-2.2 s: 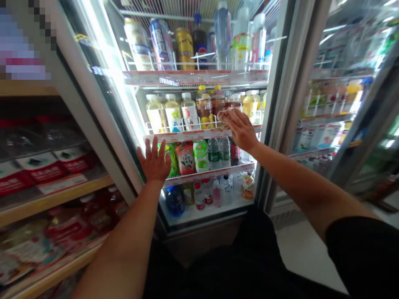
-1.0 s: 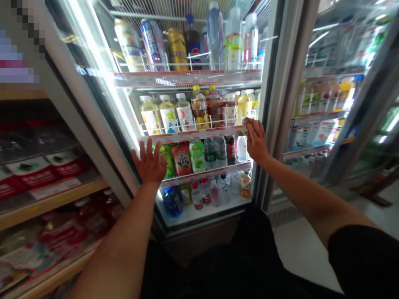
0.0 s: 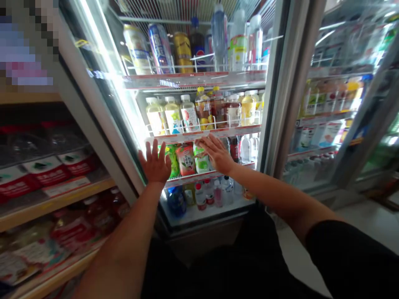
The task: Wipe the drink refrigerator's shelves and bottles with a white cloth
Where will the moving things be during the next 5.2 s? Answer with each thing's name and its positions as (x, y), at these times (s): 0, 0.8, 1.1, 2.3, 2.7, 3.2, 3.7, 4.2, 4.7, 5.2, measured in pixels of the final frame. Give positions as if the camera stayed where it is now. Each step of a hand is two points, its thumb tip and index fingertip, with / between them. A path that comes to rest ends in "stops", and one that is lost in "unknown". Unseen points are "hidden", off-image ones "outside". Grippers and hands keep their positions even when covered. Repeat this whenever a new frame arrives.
white patterned cloth: (204, 145) (200, 143) (200, 151) (163, 151) (162, 153) (149, 155) (146, 155) (144, 156) (136, 145) (146, 150)
left hand: (168, 155)/(164, 143) (203, 153)/(212, 144) (203, 157)/(212, 149) (167, 157)/(171, 148) (165, 160)/(170, 151) (153, 162)/(157, 153) unknown
right hand: (210, 151)/(197, 140) (223, 150)/(225, 131) (224, 148)/(225, 132) (231, 141)/(238, 123) (237, 137)/(245, 121) stops

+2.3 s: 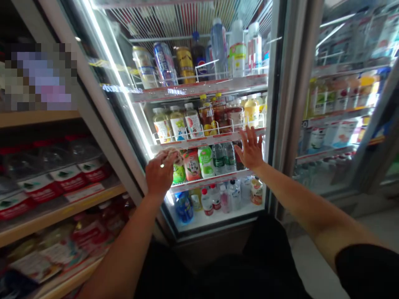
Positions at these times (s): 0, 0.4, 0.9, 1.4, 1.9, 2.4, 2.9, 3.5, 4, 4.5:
white patterned cloth: (168, 158) (168, 160) (156, 162) (153, 162) (150, 162) (143, 153) (153, 157) (172, 157) (186, 156) (204, 155)
left hand: (172, 163)/(176, 154) (170, 166)/(175, 158) (159, 168)/(162, 160) unknown
right hand: (235, 145)/(240, 128) (241, 141)/(248, 125) stops

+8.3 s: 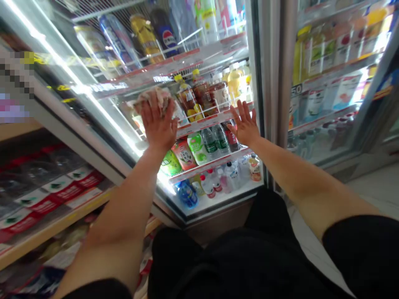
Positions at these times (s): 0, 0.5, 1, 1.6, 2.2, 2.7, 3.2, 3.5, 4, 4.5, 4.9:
white patterned cloth: (153, 100) (169, 101) (188, 111) (185, 123) (183, 143) (151, 127) (134, 110) (105, 109) (113, 127) (121, 142) (127, 145)
left hand: (177, 118)/(169, 98) (189, 123)/(188, 102) (199, 132)/(204, 116) (194, 140)/(198, 126) (184, 155)/(193, 144) (165, 138)/(162, 123) (147, 124)/(143, 105) (126, 127)/(113, 103) unknown

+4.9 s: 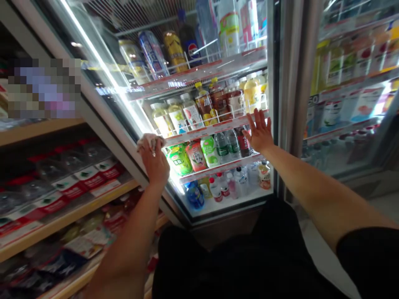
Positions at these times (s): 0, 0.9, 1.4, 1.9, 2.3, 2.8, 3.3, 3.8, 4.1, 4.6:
white patterned cloth: (150, 143) (180, 144) (194, 135) (201, 146) (195, 151) (216, 144) (223, 144) (224, 116) (221, 125) (211, 105)
left hand: (163, 152)/(160, 140) (192, 156)/(193, 144) (203, 149)/(207, 137) (206, 158)/(212, 150) (195, 164)/(203, 157) (181, 156)/(174, 144) (182, 156)/(177, 144) unknown
right hand: (243, 130)/(247, 114) (243, 131)/(247, 114) (244, 131)/(247, 113) (214, 151)/(201, 140) (204, 159)/(190, 155) (217, 148)/(207, 135) (224, 146)/(215, 132) (227, 125)/(218, 111) (224, 128)/(212, 116) (216, 113)/(207, 95)

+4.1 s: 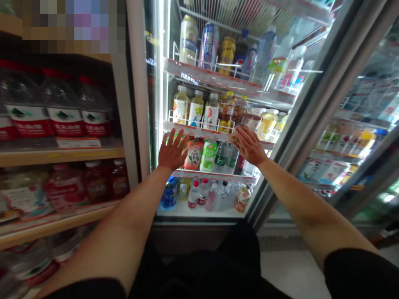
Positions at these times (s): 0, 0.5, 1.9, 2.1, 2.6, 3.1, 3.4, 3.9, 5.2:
white patterned cloth: (239, 137) (242, 116) (244, 102) (232, 126) (250, 111) (241, 103) (247, 108) (265, 124) (237, 101)
right hand: (240, 141)/(237, 126) (241, 125)/(243, 106) (249, 110)/(239, 95) (232, 135)/(223, 122) (252, 117)/(246, 100) (241, 116)/(232, 97) (250, 116)/(243, 99) (264, 132)/(260, 116) (237, 108)/(232, 88)

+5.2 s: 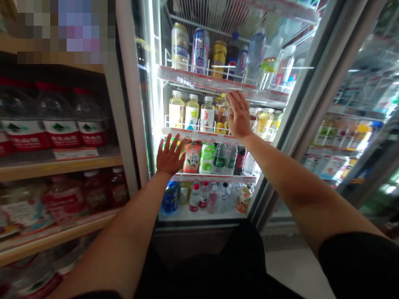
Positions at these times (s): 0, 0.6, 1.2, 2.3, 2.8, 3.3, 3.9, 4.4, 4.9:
white patterned cloth: (231, 104) (231, 106) (255, 115) (262, 145) (261, 144) (249, 112) (219, 85) (228, 91) (259, 94)
right hand: (231, 111)/(225, 91) (232, 113)/(225, 94) (256, 123)/(250, 107) (260, 151)/(258, 139) (260, 147)/(259, 135) (246, 121)/(244, 104) (219, 98)/(214, 78) (228, 99)/(222, 81) (256, 100)/(254, 83)

